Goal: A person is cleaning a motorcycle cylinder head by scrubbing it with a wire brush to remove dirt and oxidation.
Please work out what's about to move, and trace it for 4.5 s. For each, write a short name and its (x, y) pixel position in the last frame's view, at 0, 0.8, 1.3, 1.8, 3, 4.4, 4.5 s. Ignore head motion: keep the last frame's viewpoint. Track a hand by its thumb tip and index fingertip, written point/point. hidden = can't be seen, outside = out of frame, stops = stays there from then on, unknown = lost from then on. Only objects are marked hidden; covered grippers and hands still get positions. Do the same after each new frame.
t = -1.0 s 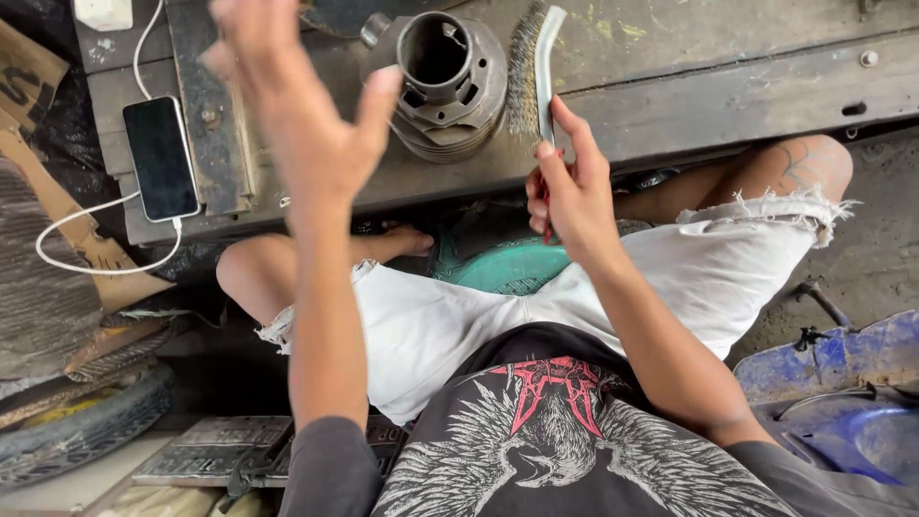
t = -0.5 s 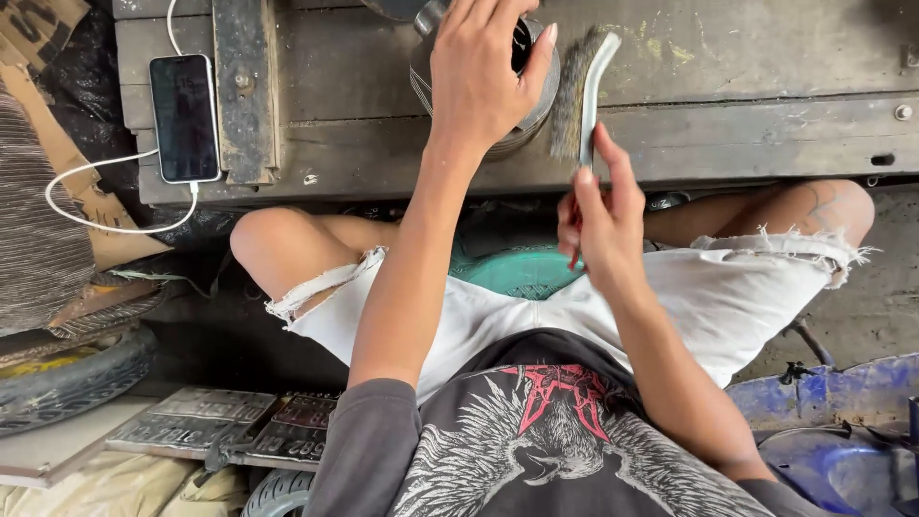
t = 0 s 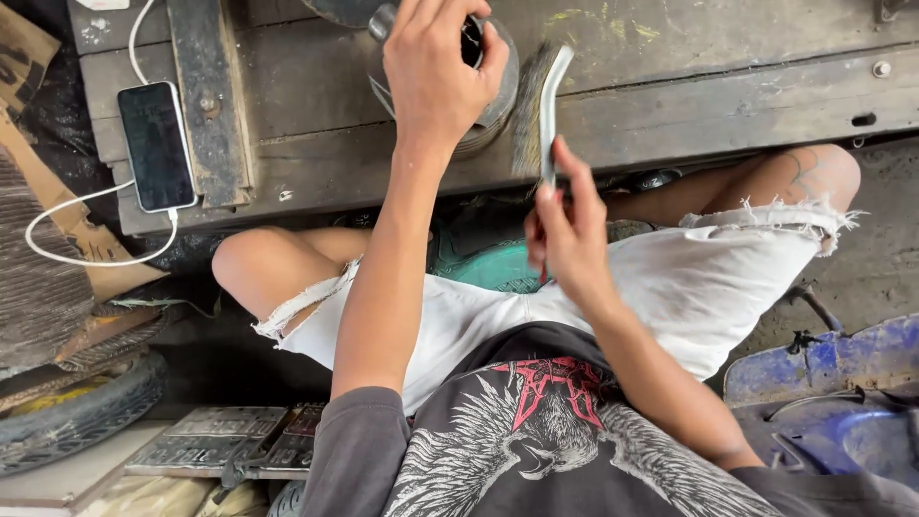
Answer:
wire brush with red handle: (544, 148) (547, 122) (532, 161) (534, 192) (547, 144) (545, 183) (540, 193)
left hand: (482, 27)/(482, 21) (480, 27)/(482, 24) (496, 60)/(483, 7) (495, 36)/(455, 7) (478, 44)/(459, 28) stops
right hand: (542, 188)/(556, 143) (543, 156)/(556, 109) (523, 194)/(546, 146) (536, 231)/(547, 183) (553, 182)/(556, 134) (547, 225)/(549, 175) (544, 233)/(547, 183)

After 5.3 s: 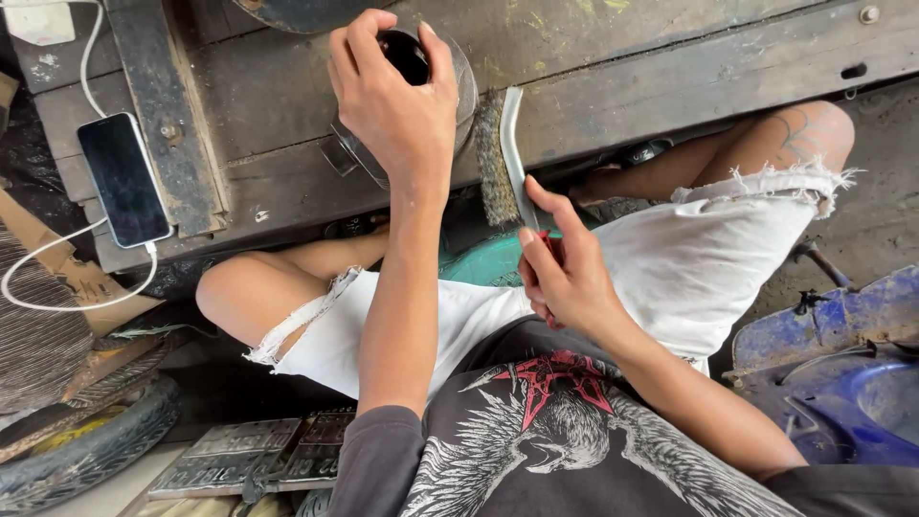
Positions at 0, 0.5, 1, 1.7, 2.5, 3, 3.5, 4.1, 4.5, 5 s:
wire brush with red handle: (517, 198) (527, 187) (516, 182) (516, 170) (518, 133) (523, 139) (523, 144) (526, 174) stops
right hand: (527, 234)/(523, 183) (538, 223)/(536, 171) (526, 222)/(524, 168) (523, 212)/(522, 157) (524, 162)/(523, 112) (529, 167)/(526, 117) (533, 177)/(530, 127) (537, 202)/(531, 156) (538, 217)/(534, 169) (536, 209)/(533, 161)

